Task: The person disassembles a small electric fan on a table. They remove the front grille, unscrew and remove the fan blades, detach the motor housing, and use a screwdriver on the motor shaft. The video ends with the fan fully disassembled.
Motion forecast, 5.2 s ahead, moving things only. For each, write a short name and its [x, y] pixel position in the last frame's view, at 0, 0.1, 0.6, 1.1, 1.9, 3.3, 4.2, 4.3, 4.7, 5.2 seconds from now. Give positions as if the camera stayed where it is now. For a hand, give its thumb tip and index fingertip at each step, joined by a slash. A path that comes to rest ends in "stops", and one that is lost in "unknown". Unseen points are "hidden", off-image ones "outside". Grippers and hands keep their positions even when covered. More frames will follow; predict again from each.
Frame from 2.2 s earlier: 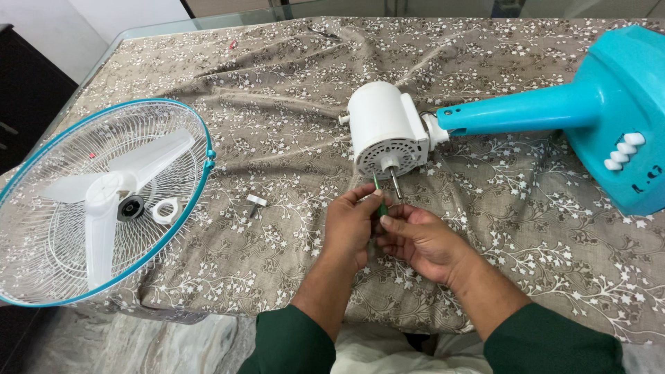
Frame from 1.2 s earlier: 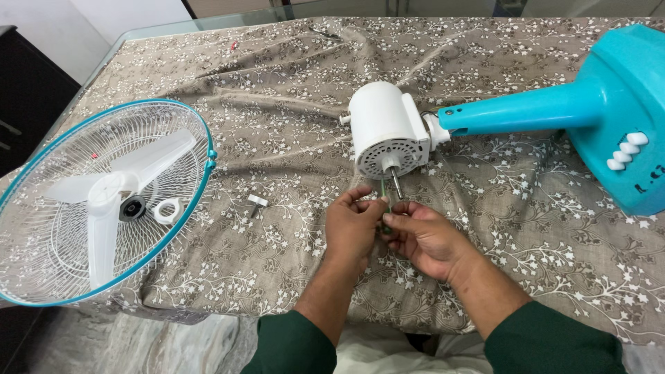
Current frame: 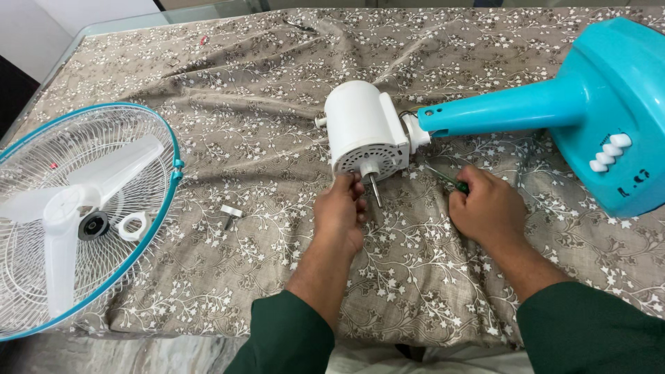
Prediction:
green-handled screwdriver: [452, 182] [453, 181] [452, 183] [452, 183] [451, 182] [459, 183] [468, 184] [466, 184] [474, 177] [446, 184]
left hand: [348, 174]/[357, 179] [346, 175]/[359, 178] [352, 171]/[358, 177] [349, 172]/[355, 179] [348, 174]/[355, 180] [213, 223]/[214, 226] [222, 229]/[209, 221] [231, 222]/[220, 216] [353, 187]/[328, 148] [370, 185]/[337, 136]
right hand: [461, 191]/[460, 180] [461, 191]/[461, 180] [461, 192]/[460, 183] [460, 193]/[461, 183] [461, 193]/[460, 183] [465, 191]/[465, 180] [475, 194]/[472, 183] [474, 194]/[472, 183] [472, 185]/[478, 171] [440, 192]/[446, 172]

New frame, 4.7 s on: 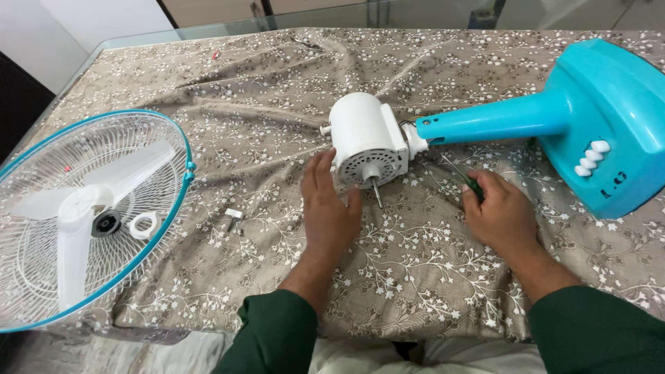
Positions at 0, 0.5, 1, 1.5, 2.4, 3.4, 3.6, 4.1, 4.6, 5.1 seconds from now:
green-handled screwdriver: [468, 181] [441, 186] [400, 178] [381, 162] [397, 146] [383, 156] [389, 154] [404, 152] [438, 240] hidden
left hand: [354, 189]/[331, 152] [370, 187]/[339, 141] [371, 181]/[333, 146] [373, 188]/[341, 147] [376, 189]/[342, 148] [376, 188]/[341, 148] [377, 190]/[342, 148] [377, 189]/[342, 149] [363, 190]/[340, 147] [363, 192]/[341, 148]
right hand: [466, 188]/[471, 175] [435, 194]/[441, 175] [398, 186]/[402, 173] [383, 172]/[398, 170] [385, 153]/[399, 147] [392, 160]/[395, 151] [398, 150]/[400, 142] [405, 164]/[410, 154] [427, 203]/[429, 193] [370, 167]/[381, 164]

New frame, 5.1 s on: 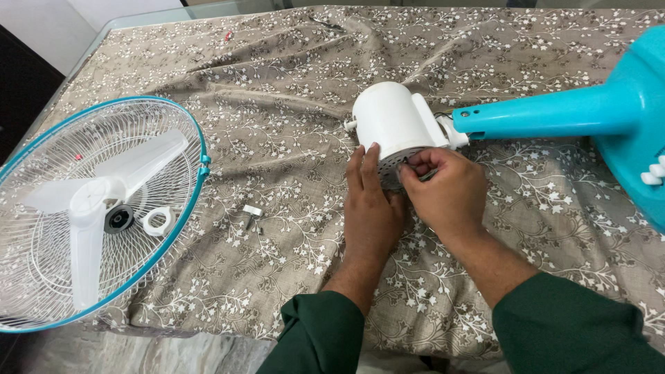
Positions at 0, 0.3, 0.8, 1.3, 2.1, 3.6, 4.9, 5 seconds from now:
turquoise fan stand with white motor: [532, 114] [531, 114] [532, 113] [549, 120] [549, 120] [562, 111] [548, 74] [555, 75]
left hand: [392, 193]/[370, 145] [396, 193]/[372, 145] [395, 187]/[372, 145] [378, 191]/[354, 154] [356, 248]/[356, 239] [423, 211]/[403, 148] [426, 94]/[427, 76] [437, 90]/[422, 89]
right hand: [402, 166]/[415, 164] [403, 166]/[415, 167] [404, 172]/[416, 174] [420, 245]/[430, 245] [402, 274]/[413, 268] [479, 258]/[495, 258] [482, 249]/[493, 247] [481, 248]/[489, 245]

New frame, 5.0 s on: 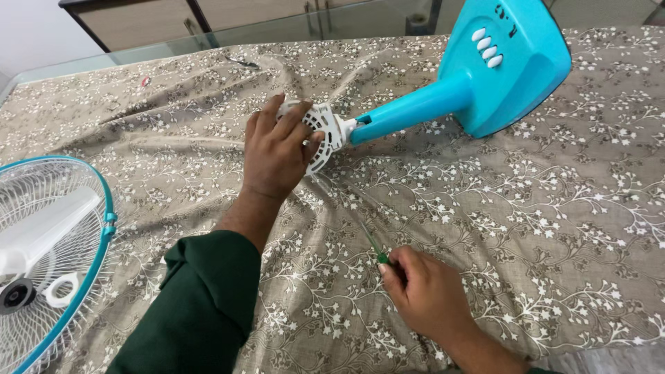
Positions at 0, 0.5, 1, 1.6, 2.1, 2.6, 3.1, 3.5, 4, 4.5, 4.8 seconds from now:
green-handled screwdriver: [380, 255] [386, 250] [412, 235] [448, 196] [347, 152] [347, 150] [347, 156] [341, 154] [348, 157] [341, 166] [337, 158]
turquoise fan stand with white motor: [410, 109] [419, 105] [419, 128] [414, 138] [416, 129] [413, 126] [416, 129] [408, 131] stops
left hand: [317, 130]/[308, 129] [321, 89]/[304, 121] [338, 156]/[318, 170] [306, 168]/[314, 153] [303, 168]/[313, 154] [302, 166]/[312, 153] [301, 160]/[314, 148] [339, 144]/[364, 113] [350, 172]/[348, 156] [328, 164]/[348, 150] [348, 172]/[342, 155]
right hand: [383, 266]/[392, 261] [389, 263]/[399, 260] [417, 251]/[421, 236] [443, 202]/[436, 190] [344, 156]/[336, 156] [349, 156]/[336, 157] [349, 162]/[335, 165] [348, 173]/[332, 161] [353, 179]/[351, 173] [344, 193]/[337, 184] [345, 196]/[344, 177]

